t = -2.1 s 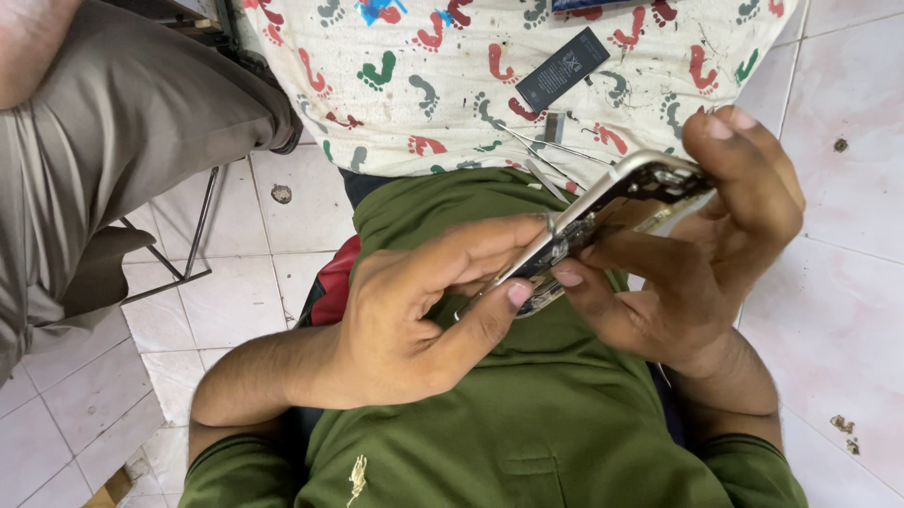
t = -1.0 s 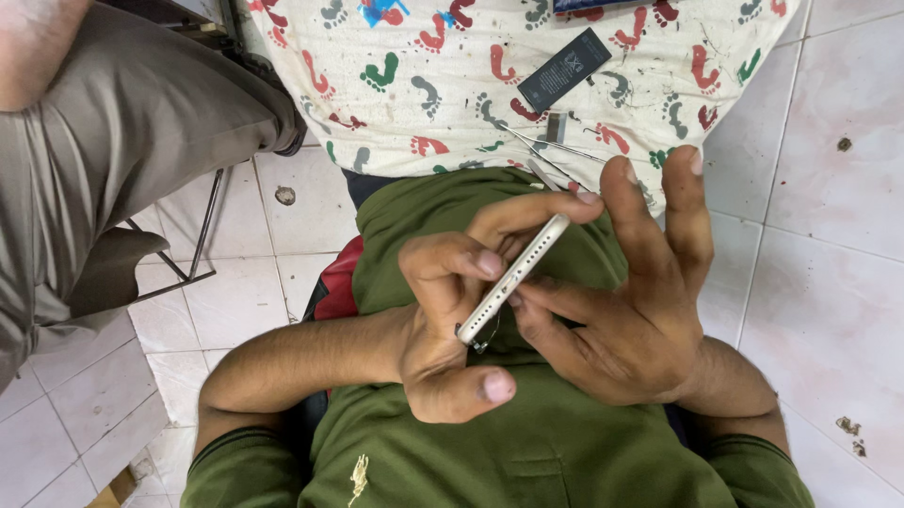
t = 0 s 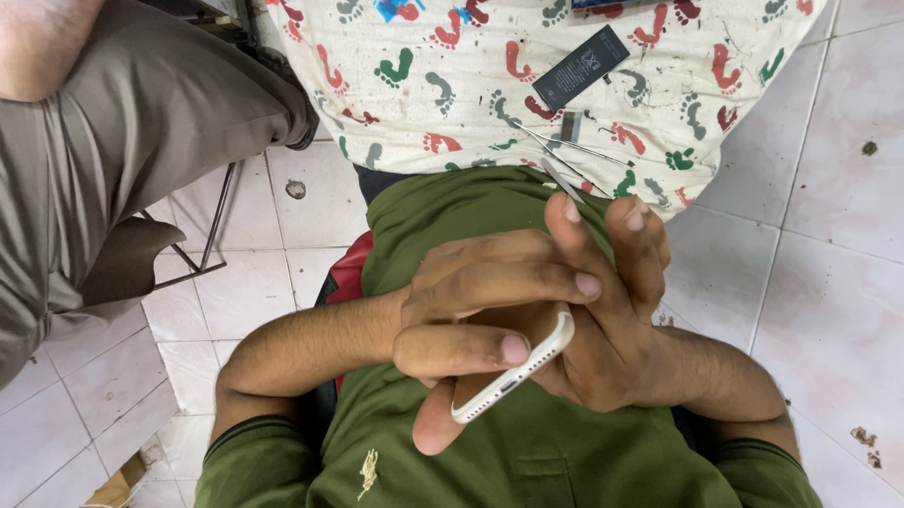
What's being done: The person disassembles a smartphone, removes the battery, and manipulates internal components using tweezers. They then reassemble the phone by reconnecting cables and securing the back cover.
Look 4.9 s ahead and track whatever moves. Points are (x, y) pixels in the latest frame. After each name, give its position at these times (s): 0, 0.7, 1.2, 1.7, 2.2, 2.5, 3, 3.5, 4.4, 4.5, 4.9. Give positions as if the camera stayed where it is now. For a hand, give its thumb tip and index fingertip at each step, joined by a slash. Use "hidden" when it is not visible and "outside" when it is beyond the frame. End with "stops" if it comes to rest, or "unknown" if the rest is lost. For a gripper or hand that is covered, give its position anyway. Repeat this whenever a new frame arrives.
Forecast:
opened gold smartphone housing: (508, 353) (517, 383) (522, 391) (519, 388) (536, 344) (534, 331) (533, 330) (517, 258) (549, 210) (549, 206) (550, 202)
left hand: (390, 453)/(489, 343) (417, 473)/(510, 411) (424, 473)/(511, 441) (433, 471)/(503, 423) (500, 377)/(495, 332) (553, 376)/(519, 325) (538, 346)/(508, 296) (498, 273)/(444, 180) (514, 236)/(486, 135) (518, 236)/(484, 131) (521, 239)/(492, 143)
right hand: (506, 348)/(540, 261) (541, 374)/(552, 300) (555, 391)/(562, 337) (563, 378)/(567, 320) (543, 362)/(594, 288) (559, 328)/(596, 274) (528, 329)/(587, 276) (537, 304)/(600, 261) (559, 269)/(589, 238) (554, 266)/(574, 236) (554, 262)/(569, 240)

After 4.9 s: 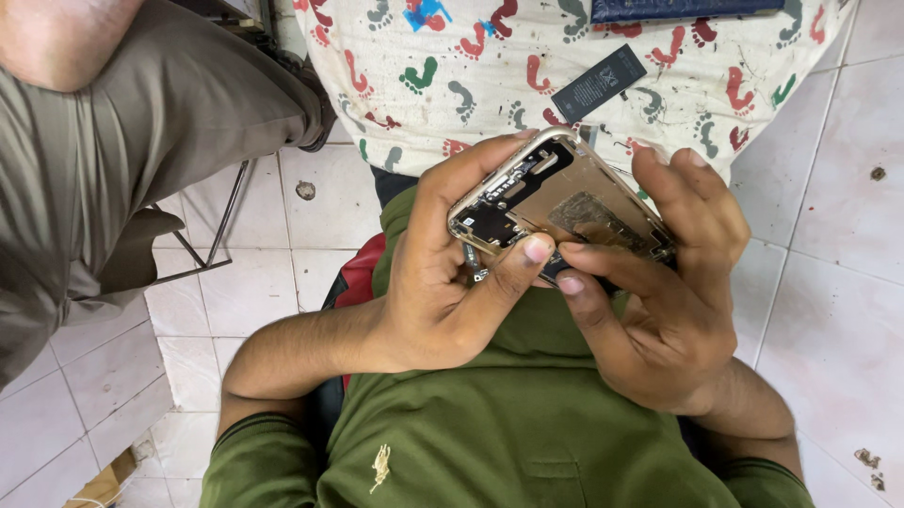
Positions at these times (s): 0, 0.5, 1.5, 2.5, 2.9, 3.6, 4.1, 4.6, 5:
opened gold smartphone housing: (562, 212) (560, 221) (560, 205) (626, 276) (632, 278) (620, 270) (609, 247) (665, 258) (663, 257)
left hand: (533, 246)/(509, 151) (539, 254)/(519, 160) (526, 272)/(506, 141) (537, 324)/(579, 243) (533, 322)/(572, 231) (534, 312)/(564, 224) (540, 301)/(561, 179) (582, 289)/(611, 231) (585, 288)/(597, 205)
right hand: (563, 271)/(578, 250) (556, 272)/(571, 253) (577, 254)/(556, 236) (611, 263)/(730, 240) (597, 268)/(685, 261) (575, 257)/(689, 251) (579, 275)/(704, 246) (615, 265)/(738, 284) (617, 261)/(712, 292)

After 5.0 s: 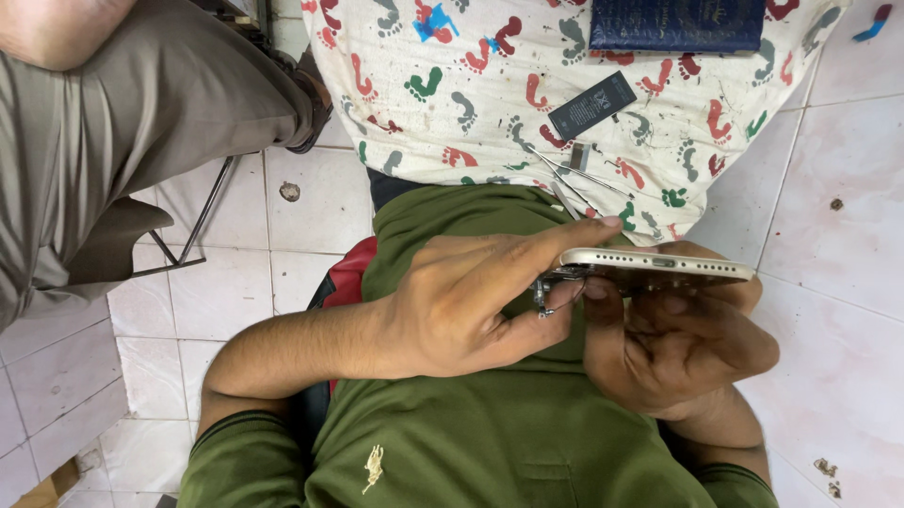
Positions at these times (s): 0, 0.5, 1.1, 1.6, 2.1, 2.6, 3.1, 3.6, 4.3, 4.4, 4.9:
opened gold smartphone housing: (647, 271) (641, 271) (631, 303) (643, 259) (650, 257) (647, 251) (622, 269) (611, 288) (602, 254) (605, 246) (629, 198)
left hand: (574, 297)/(592, 218) (558, 289)/(568, 244) (549, 292)/(577, 268) (548, 285)/(581, 214) (554, 309)/(587, 224) (555, 302)/(584, 231) (555, 290)/(580, 225) (555, 281)/(569, 247) (534, 252)/(576, 190) (542, 257)/(572, 173) (568, 295)/(581, 208)
right hand: (601, 275)/(690, 307) (590, 274)/(670, 304) (581, 306)/(645, 308) (597, 286)/(690, 263) (602, 288)/(791, 198) (596, 284)/(697, 191) (585, 288)/(721, 223) (571, 308)/(692, 258) (620, 284)/(723, 152) (619, 275)/(725, 150) (590, 270)/(623, 235)

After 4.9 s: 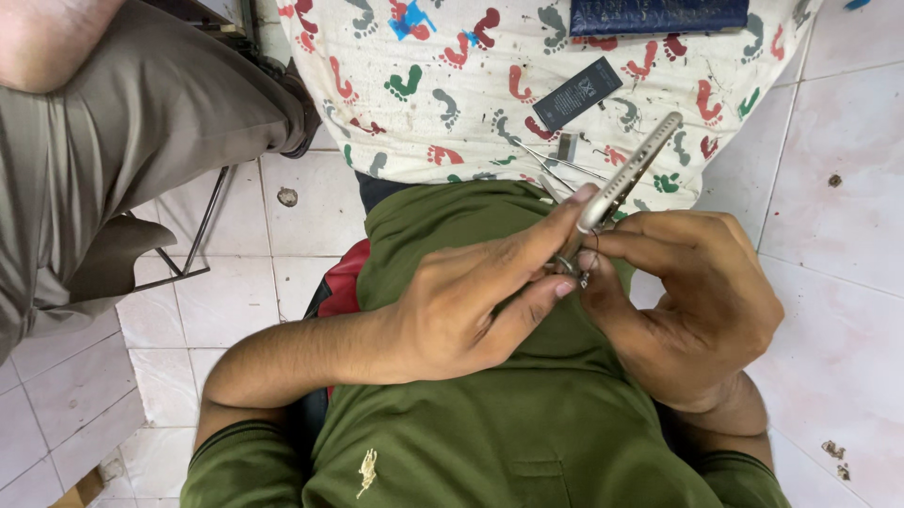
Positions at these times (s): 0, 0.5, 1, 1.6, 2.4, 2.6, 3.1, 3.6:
opened gold smartphone housing: (619, 186) (632, 221) (633, 225) (620, 203) (602, 216) (565, 225) (539, 240) (560, 238)
left hand: (562, 287)/(569, 200) (552, 278)/(593, 238) (553, 287)/(591, 237) (547, 287)/(575, 211) (534, 300)/(567, 187) (516, 300)/(572, 224) (502, 289)/(563, 217) (513, 310)/(576, 224)
right hand: (584, 261)/(614, 224) (582, 279)/(610, 237) (554, 266)/(613, 238) (570, 257)/(598, 235) (561, 271)/(584, 254) (545, 269)/(563, 256) (556, 268)/(574, 217) (548, 271)/(561, 250)

